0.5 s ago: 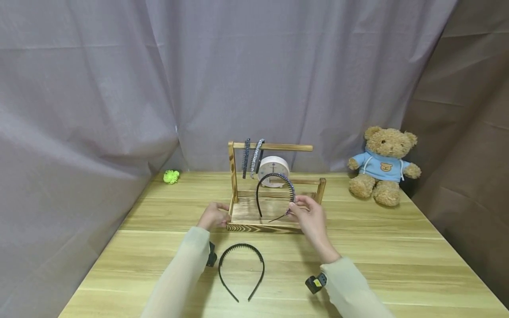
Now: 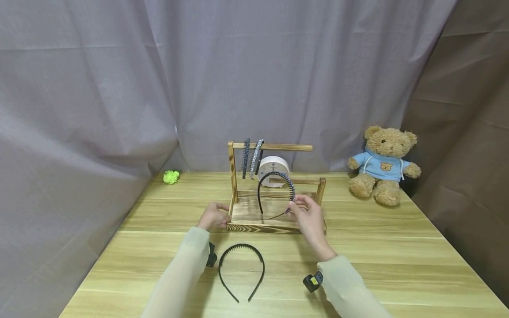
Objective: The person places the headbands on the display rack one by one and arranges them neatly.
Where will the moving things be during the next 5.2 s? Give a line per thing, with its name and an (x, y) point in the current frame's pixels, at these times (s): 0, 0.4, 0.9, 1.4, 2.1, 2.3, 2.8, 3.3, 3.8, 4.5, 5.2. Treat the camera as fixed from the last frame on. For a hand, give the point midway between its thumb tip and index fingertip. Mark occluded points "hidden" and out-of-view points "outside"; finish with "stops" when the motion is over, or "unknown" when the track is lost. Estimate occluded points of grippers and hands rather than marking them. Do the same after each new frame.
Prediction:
blue patterned headband: (281, 175) (284, 174) (289, 174) (296, 174) (304, 175) (307, 175) (312, 178) stops
right hand: (299, 200) (301, 200) (305, 200) (310, 201) (316, 201) (318, 201) (320, 202) (326, 204) (317, 218) (288, 244) (269, 259)

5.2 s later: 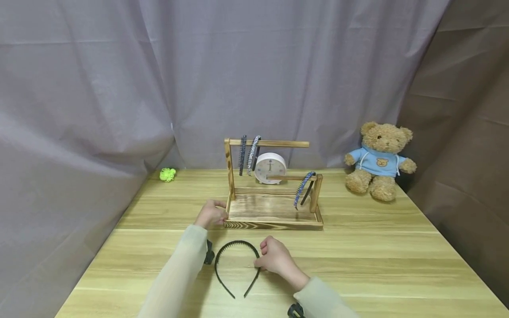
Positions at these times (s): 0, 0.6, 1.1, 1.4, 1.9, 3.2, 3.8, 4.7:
black toothed headband: (238, 242) (239, 241) (242, 237) (244, 226) (250, 205) (261, 176) (267, 171) (283, 170)
right hand: (267, 255) (265, 254) (268, 252) (271, 242) (276, 226) (282, 202) (286, 199) (292, 195)

